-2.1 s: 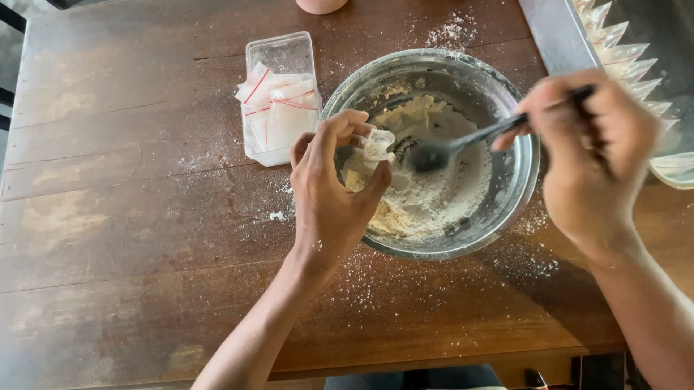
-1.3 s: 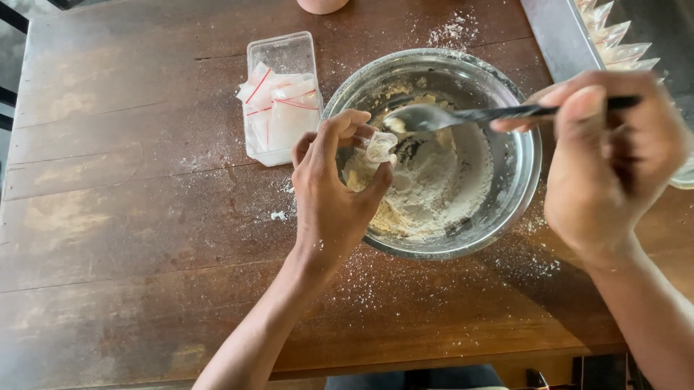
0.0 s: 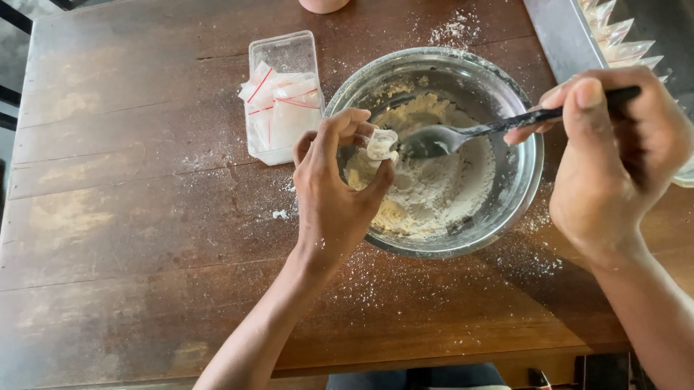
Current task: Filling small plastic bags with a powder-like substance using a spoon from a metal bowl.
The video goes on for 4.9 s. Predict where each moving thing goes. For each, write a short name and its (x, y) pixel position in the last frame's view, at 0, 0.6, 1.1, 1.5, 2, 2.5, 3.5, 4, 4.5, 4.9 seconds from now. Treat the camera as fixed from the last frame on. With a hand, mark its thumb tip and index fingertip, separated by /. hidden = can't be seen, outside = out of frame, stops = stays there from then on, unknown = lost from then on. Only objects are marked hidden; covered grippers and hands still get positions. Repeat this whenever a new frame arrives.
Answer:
black plastic spork: (510, 124) (483, 143) (509, 117) (460, 166) (493, 117) (467, 166) (523, 101) (479, 143) (470, 157) (500, 113)
left hand: (392, 161)/(366, 117) (391, 158)/(364, 120) (394, 161)/(364, 118) (393, 158)/(366, 120) (393, 160)/(367, 119) (391, 161)/(368, 122) (392, 150)/(363, 108) (404, 153)/(373, 121) (401, 154)/(365, 113) (398, 158)/(367, 115)
right hand: (582, 92)/(566, 101) (528, 102)/(514, 115) (594, 93)/(580, 91) (480, 130)/(469, 151) (561, 107)/(538, 105) (483, 133)/(475, 150) (594, 75)/(566, 89) (502, 113)/(491, 131) (488, 125)/(474, 141) (562, 105)/(541, 102)

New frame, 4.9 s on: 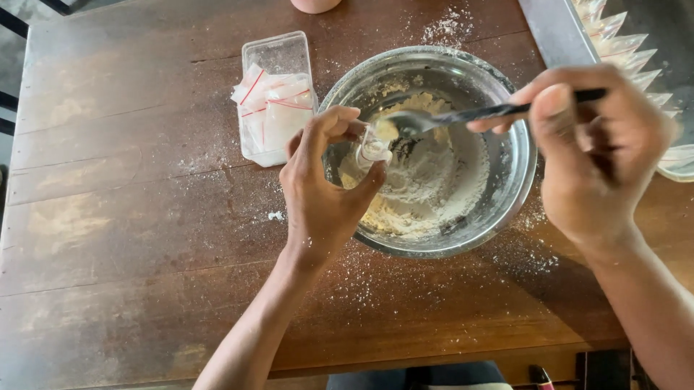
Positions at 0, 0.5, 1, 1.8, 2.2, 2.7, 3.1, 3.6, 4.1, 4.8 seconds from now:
black plastic spork: (488, 112) (430, 171) (497, 111) (465, 149) (474, 113) (457, 162) (495, 109) (487, 125) (465, 149) (451, 150)
right hand: (548, 103)/(528, 100) (448, 157)/(442, 165) (572, 84)/(555, 88) (494, 111)/(484, 128) (537, 108)/(519, 104) (467, 130)/(462, 149) (566, 74)/(552, 84) (525, 86)/(517, 105) (496, 111)/(487, 127) (477, 121)/(466, 136)

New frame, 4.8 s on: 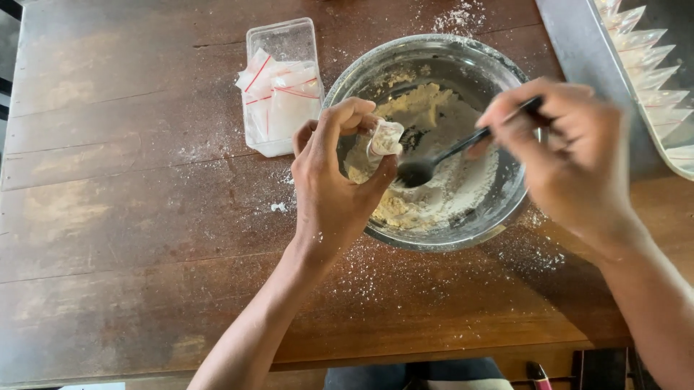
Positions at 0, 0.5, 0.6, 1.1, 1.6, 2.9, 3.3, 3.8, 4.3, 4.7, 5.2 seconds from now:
black plastic spork: (466, 143) (502, 122) (511, 105) (490, 133) (481, 142) (568, 69) (588, 75) (585, 81) (546, 100) (613, 82) (607, 76)
small clear zip bag: (385, 141) (385, 141) (384, 141) (385, 140) (384, 141) (407, 139) (432, 124) (417, 116) (427, 127) (433, 125) (422, 120)
left hand: (399, 154)/(369, 110) (406, 157)/(369, 110) (395, 156)/(369, 111) (395, 155)/(369, 110) (395, 156)/(369, 111) (392, 144)/(396, 124) (411, 140)/(423, 119) (401, 128)/(396, 112) (403, 129)/(411, 111) (402, 132)/(420, 116) (446, 140)/(416, 116)
right hand: (495, 113)/(482, 129) (564, 82)/(549, 95) (585, 74)/(571, 78) (527, 94)/(513, 109) (512, 107)/(497, 121) (621, 49)/(590, 58) (624, 59)/(599, 56) (618, 64)/(592, 67) (563, 103)/(554, 111) (654, 48)/(621, 61) (656, 38)/(615, 57)

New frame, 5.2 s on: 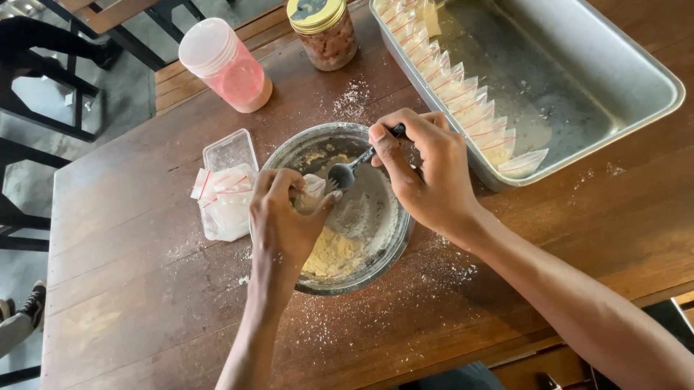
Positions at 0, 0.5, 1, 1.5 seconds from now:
black plastic spork: (365, 156) (357, 157) (351, 163) (351, 165)
small clear zip bag: (310, 193) (301, 192) (298, 197) (294, 202)
left hand: (334, 202)/(305, 191) (319, 190)/(291, 190) (305, 188)/(287, 171) (321, 202)/(295, 194)
right hand: (377, 130)/(369, 142) (373, 124)/(368, 142) (363, 132)/(367, 147) (362, 133)/(365, 145)

